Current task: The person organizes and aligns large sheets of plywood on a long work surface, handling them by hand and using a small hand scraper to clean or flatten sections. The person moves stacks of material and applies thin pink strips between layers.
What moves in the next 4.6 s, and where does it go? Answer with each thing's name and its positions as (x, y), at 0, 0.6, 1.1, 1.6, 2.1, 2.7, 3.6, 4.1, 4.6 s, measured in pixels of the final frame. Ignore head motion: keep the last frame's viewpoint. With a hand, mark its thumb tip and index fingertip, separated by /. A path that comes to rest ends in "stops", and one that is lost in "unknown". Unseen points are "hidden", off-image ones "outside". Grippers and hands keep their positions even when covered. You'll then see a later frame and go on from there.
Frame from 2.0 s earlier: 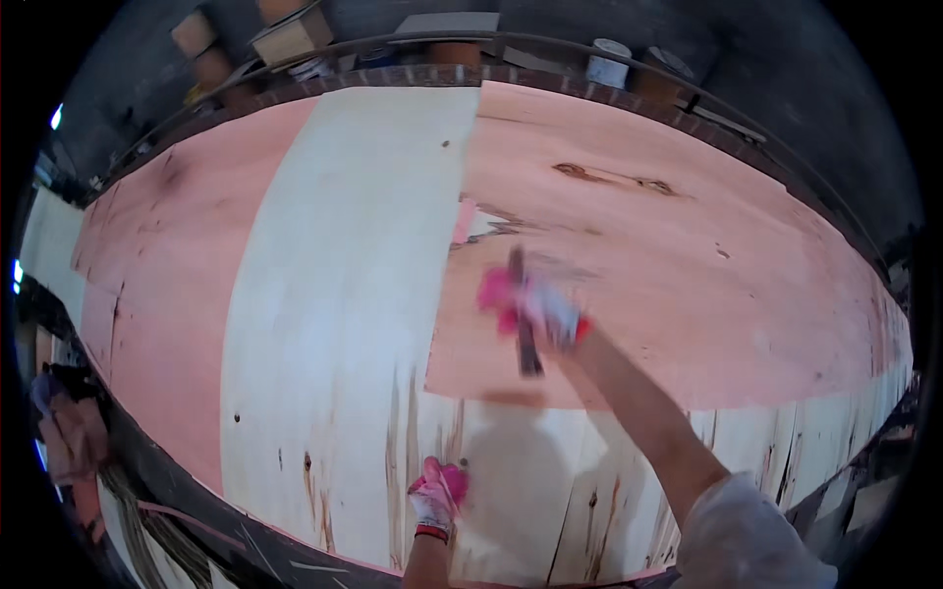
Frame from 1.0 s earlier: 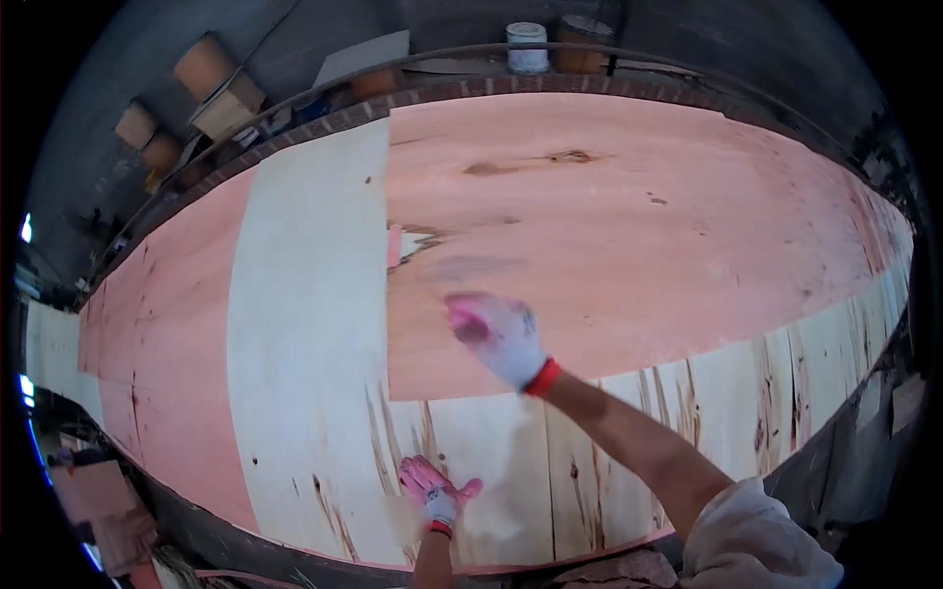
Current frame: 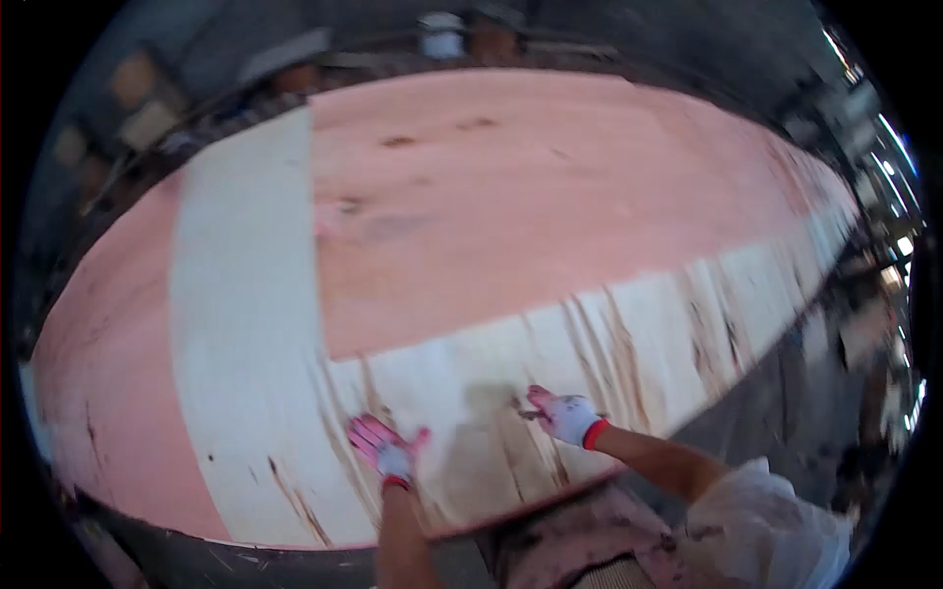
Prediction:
small dark hand scraper: (533, 414) (645, 455) (618, 461) (623, 461) (609, 471) (592, 484) (527, 221) (444, 142) (551, 309)
small pink veneer scrap: hidden hidden hidden (609, 451) (582, 471) (597, 467) (537, 206) (458, 128) (469, 128)
left hand: (425, 433)/(361, 418) (505, 508)/(502, 484) (497, 517)/(504, 484) (499, 517)/(506, 484) (500, 513)/(508, 484) (502, 514)/(511, 486) (405, 407)/(345, 420) (433, 417)/(361, 426) (428, 403)/(359, 419)
right hand: (543, 409)/(534, 397) (634, 462)/(637, 461) (625, 442)/(620, 449) (622, 440)/(617, 445) (567, 482)/(566, 477) (605, 465)/(605, 468) (525, 228)/(531, 211) (465, 138)/(472, 123) (546, 316)/(540, 291)

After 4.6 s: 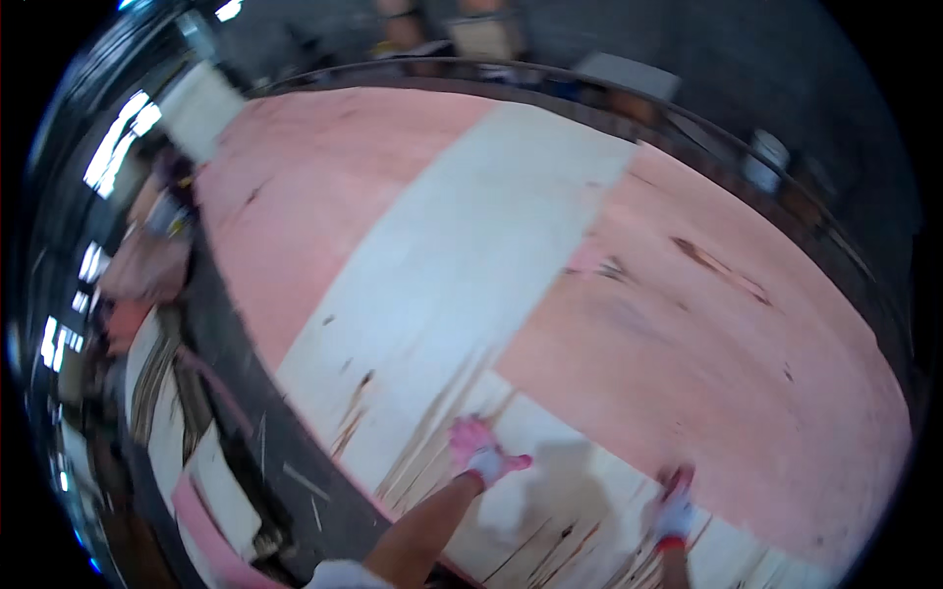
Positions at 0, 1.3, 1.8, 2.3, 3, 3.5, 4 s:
small dark hand scraper: (670, 486) (325, 459) (219, 361) (181, 370) (167, 327) (164, 326) (152, 315)
white veneer sheet with a small knot: hidden (144, 362) (144, 362) (144, 362) (144, 362) (146, 349) (143, 342)
left hand: (524, 460)/(468, 418) (271, 534)/(277, 533) (253, 503)/(254, 502) (204, 475)/(209, 476) (169, 396)/(172, 397) (150, 363)/(155, 368) (142, 357)/(149, 356)
right hand: (661, 487)/(679, 465) (319, 467)/(323, 460) (218, 367)/(219, 360) (179, 373)/(182, 372) (162, 332)/(169, 327) (161, 330)/(166, 329) (148, 319)/(151, 321)

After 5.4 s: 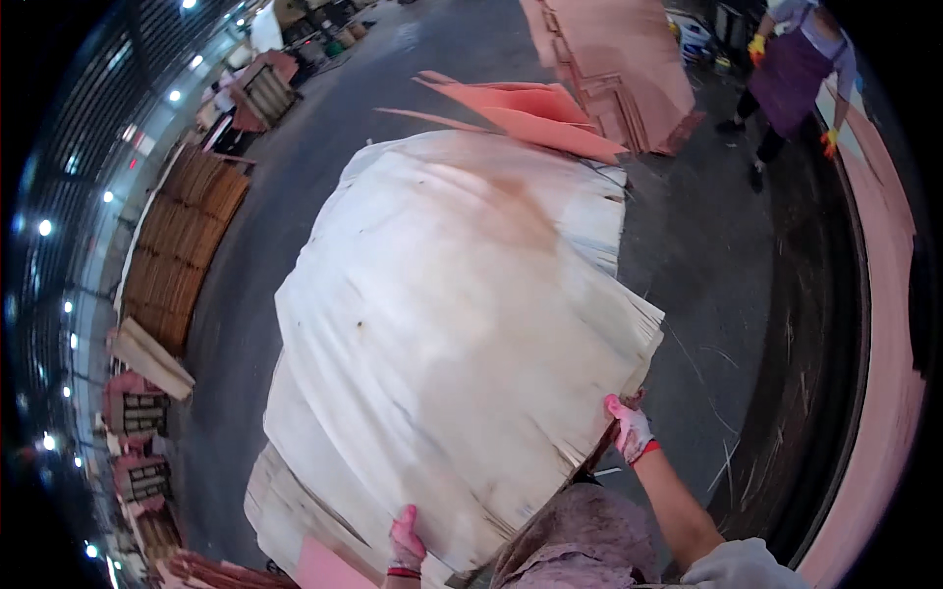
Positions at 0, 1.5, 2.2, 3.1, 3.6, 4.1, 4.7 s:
small dark hand scraper: (616, 427) (630, 485) hidden hidden hidden outside outside
white veneer sheet with a small knot: (457, 353) (461, 427) (445, 561) hidden hidden hidden hidden
left hand: (410, 509)/(418, 501) outside/(409, 579) outside unknown
right hand: (612, 402)/(612, 395) (625, 461)/(605, 472) (563, 501)/(562, 511) outside outside outside outside

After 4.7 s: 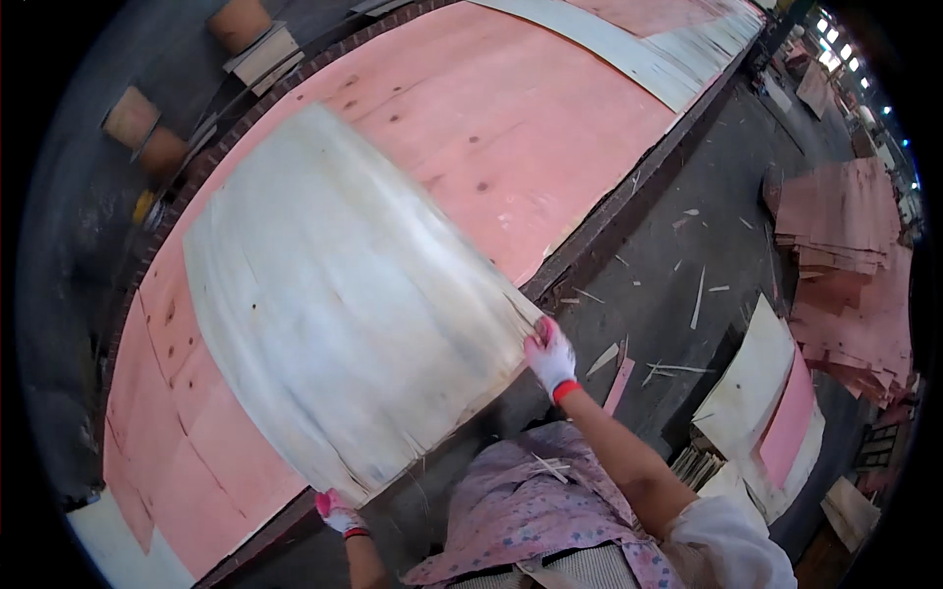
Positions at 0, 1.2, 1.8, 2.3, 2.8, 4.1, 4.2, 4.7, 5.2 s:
small dark hand scraper: (539, 330) (626, 153) (642, 160) (662, 118) (637, 129) (606, 129) (602, 134) (604, 164) (524, 294)
white veneer sheet with a small knot: (354, 302) (445, 188) (524, 83) (551, 72) (515, 86) (536, 108) (537, 110) (503, 94) (503, 94)
left hand: (326, 497)/(323, 488) (514, 314)/(545, 305) (613, 168)/(628, 168) (604, 164)/(621, 171) (529, 205)/(553, 210) (562, 276)/(574, 273) (566, 296)/(579, 292) (583, 413)/(599, 401) (588, 497)/(602, 490)
right hand: (531, 337)/(545, 321) (624, 164)/(631, 179) (643, 147)/(640, 154) (660, 101)/(652, 106) (635, 114)/(629, 121) (607, 124)/(603, 123) (605, 131)/(601, 128) (598, 167)/(593, 174) (528, 303)/(528, 304)

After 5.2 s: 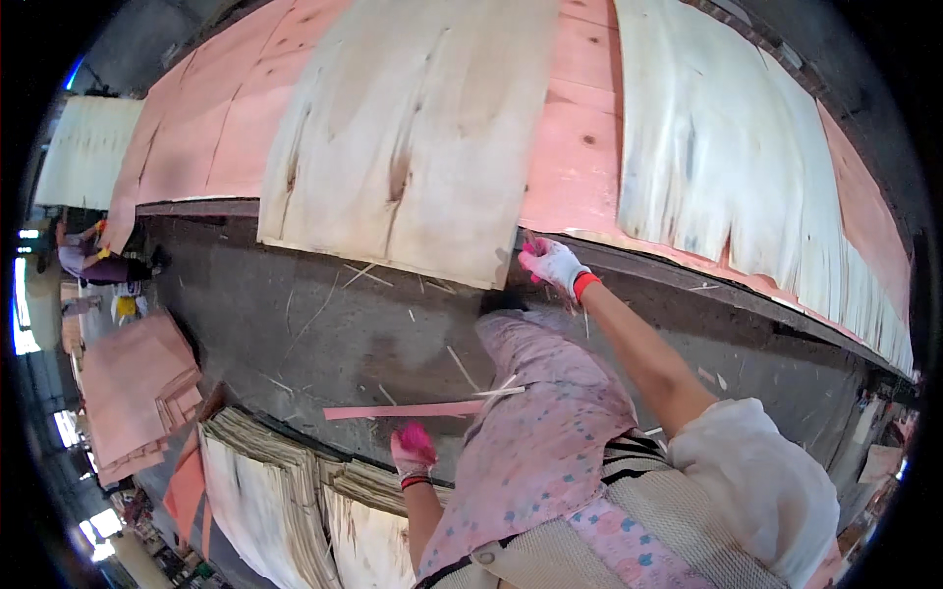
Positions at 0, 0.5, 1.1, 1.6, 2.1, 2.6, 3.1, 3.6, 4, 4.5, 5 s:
small dark hand scraper: (530, 247) (519, 248) (509, 290) (268, 252) (313, 251) (278, 257) (258, 238) (255, 243) (397, 291) (455, 261) (497, 258)
beige veneer sheet with dark cracks: (413, 125) (378, 139) (282, 123) (166, 152) (141, 165) (141, 165) (141, 165) (141, 165) hidden hidden hidden
beige veneer sheet with dark cracks: hidden hidden hidden (306, 113) (306, 113) (324, 129) (316, 116) (250, 111) (242, 103) stops
veneer sheet with blue-grey stains: hidden hidden hidden hidden hidden hidden (241, 230) (241, 230) (364, 128) (418, 101) (452, 88)
left hand: (395, 427)/(405, 435) (294, 312)/(302, 312) (242, 215)/(269, 208) (103, 218)/(105, 210) (160, 237)/(166, 239) (257, 210)/(274, 216) (190, 168)/(202, 158) (151, 198)/(138, 195) (262, 230)/(272, 235) (282, 229)/(299, 239) (309, 192)/(320, 198)
right hand: (523, 255)/(527, 258) (496, 256)/(525, 253) (532, 236)/(531, 229) (257, 232)/(274, 232) (299, 223)/(312, 228) (292, 236)/(294, 238) (263, 208)/(278, 210) (254, 221)/(263, 223) (434, 274)/(430, 277) (465, 235)/(470, 237) (503, 225)/(510, 232)

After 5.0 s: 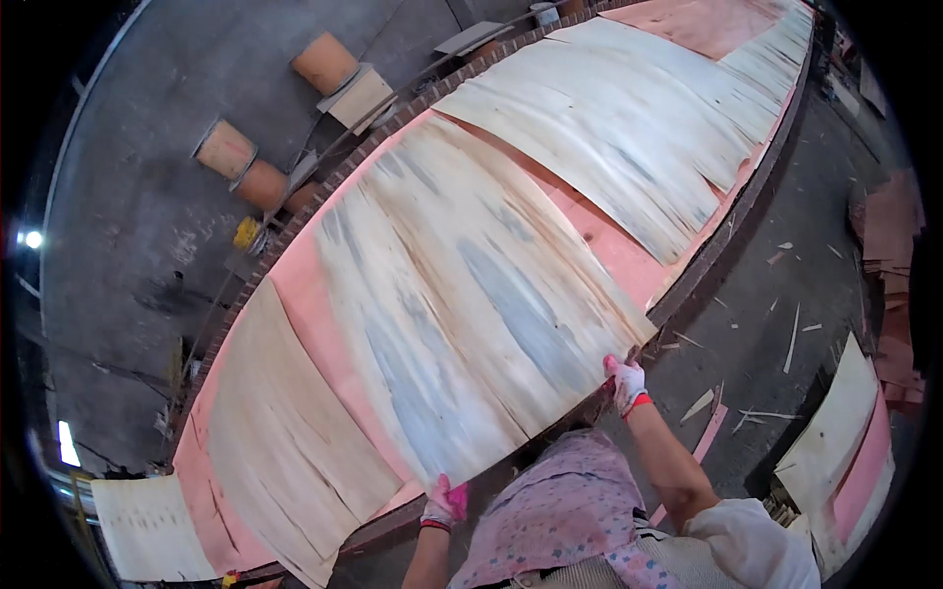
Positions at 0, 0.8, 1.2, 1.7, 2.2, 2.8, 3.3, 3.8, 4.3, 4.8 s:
small dark hand scraper: (619, 374) (608, 375) (643, 339) (640, 308) (631, 333) (621, 340) (607, 322) (617, 310) (553, 367) (533, 425)
veneer sheet with blue-grey stains: (464, 302) (466, 300) (477, 301) (471, 287) (476, 282) (480, 281) (478, 278) (469, 290) (457, 304) (444, 329)
left hand: (432, 470)/(442, 467) (429, 475)/(446, 482) (425, 473)/(441, 480) (430, 447)/(456, 457) (435, 455)/(452, 459) (433, 452)/(456, 452) (439, 440)/(468, 444) (451, 440)/(482, 444) (475, 434)/(497, 437) (407, 516)/(424, 519)
right hand: (600, 351)/(605, 349) (619, 339)/(611, 339) (631, 326)/(632, 326) (628, 296)/(637, 295) (631, 305)/(636, 304) (616, 320)/(627, 313) (604, 334)/(623, 303) (622, 319)/(629, 290) (567, 371)/(560, 344) (517, 402)/(524, 390)

